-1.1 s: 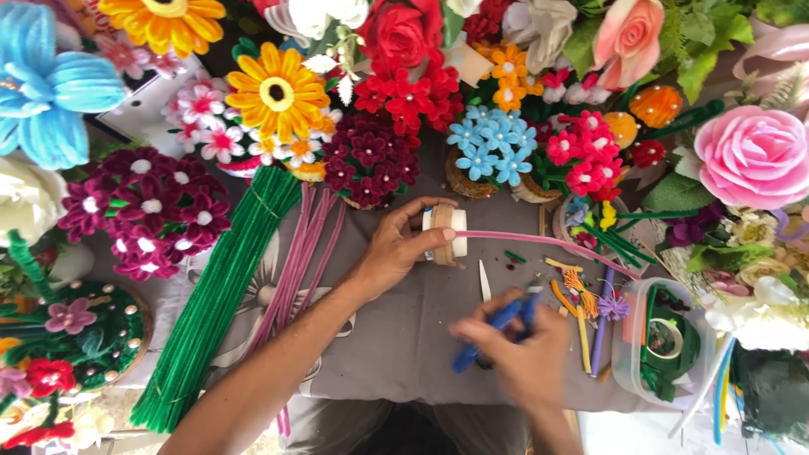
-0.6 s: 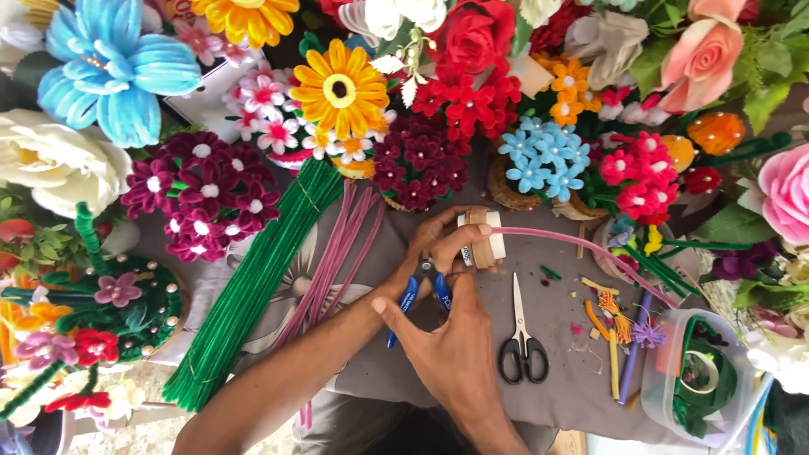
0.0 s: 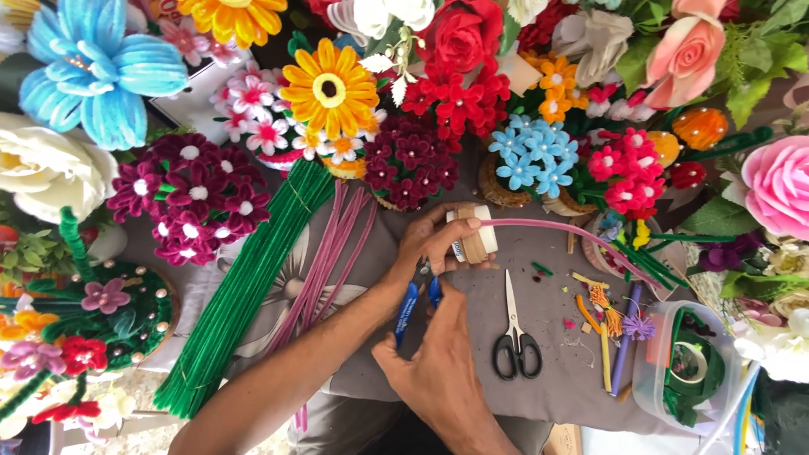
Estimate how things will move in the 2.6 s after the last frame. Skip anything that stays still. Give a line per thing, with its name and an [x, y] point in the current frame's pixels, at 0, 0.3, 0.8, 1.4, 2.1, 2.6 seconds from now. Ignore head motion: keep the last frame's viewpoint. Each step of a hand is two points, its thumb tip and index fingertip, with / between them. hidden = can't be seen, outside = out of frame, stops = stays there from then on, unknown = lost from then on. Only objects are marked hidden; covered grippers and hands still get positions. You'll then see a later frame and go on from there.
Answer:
blue-handled cutting pliers: [418, 298] [498, 305] [511, 296] [514, 292] [519, 295] [500, 307]
pink pipe cleaner: [575, 230] [578, 236] [570, 247] [567, 248] [581, 250] [585, 263]
left hand: [477, 222]/[475, 210] [479, 230]/[476, 201] [487, 243]/[487, 211] stops
right hand: [393, 339]/[428, 285] [482, 356]/[477, 280] [510, 318]/[487, 281] [514, 308]/[490, 287] [514, 310]/[497, 305] [485, 324]/[512, 282]

